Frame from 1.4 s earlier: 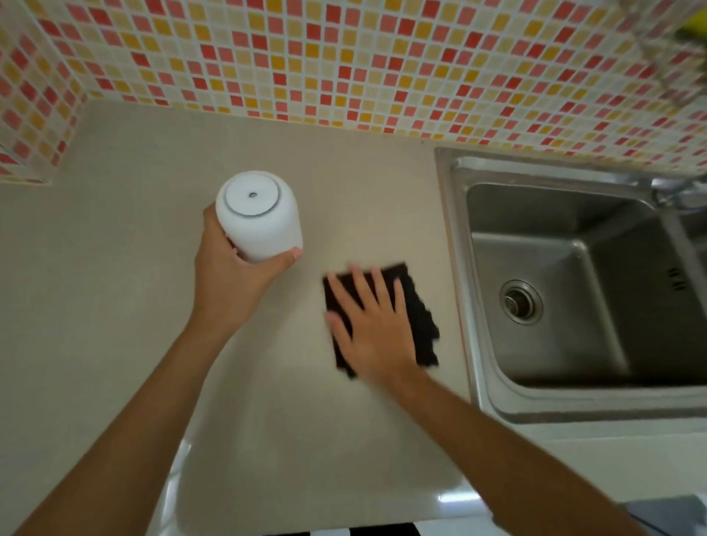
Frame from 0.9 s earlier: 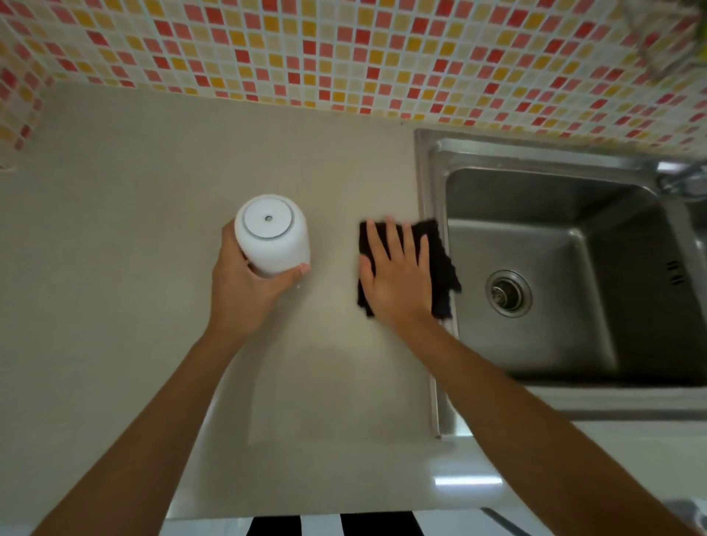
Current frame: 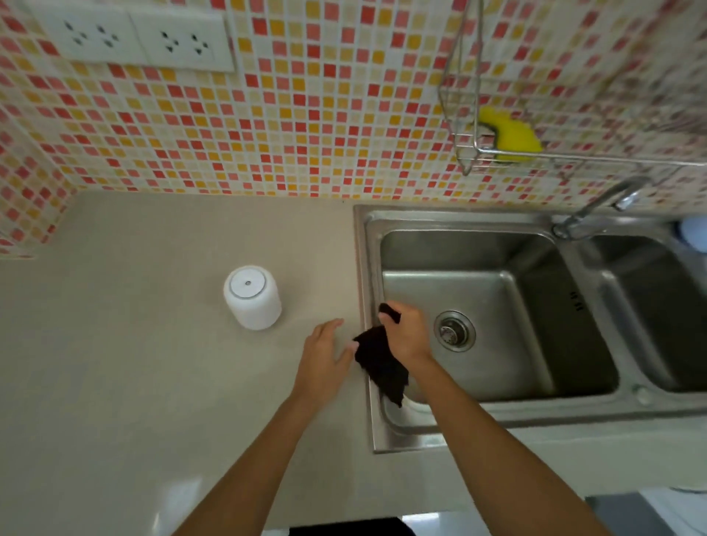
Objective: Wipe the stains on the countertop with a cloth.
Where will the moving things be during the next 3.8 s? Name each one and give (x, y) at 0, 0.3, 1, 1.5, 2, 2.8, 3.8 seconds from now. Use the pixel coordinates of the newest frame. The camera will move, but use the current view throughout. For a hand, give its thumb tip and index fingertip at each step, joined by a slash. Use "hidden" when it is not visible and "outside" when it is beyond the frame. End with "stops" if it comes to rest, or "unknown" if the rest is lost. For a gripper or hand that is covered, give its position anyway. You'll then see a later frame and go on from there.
black cloth: (382, 357) (418, 335) (611, 217) (600, 136) (569, 143) (588, 136) (642, 140)
yellow and green sponge: (510, 135) (510, 135) (510, 135) (510, 135) (510, 135) (514, 126) (570, 124)
left hand: (354, 343)/(344, 318) (426, 317)/(403, 294) (609, 178)/(606, 175) (612, 81)/(598, 86) (565, 80)/(535, 74) (509, 121)/(479, 98) (581, 170)/(527, 125)
right hand: (383, 314)/(380, 310) (437, 301)/(426, 282) (653, 186)/(649, 187) (647, 89)/(637, 99) (599, 120)/(603, 92) (597, 126)/(580, 157) (663, 177)/(639, 149)

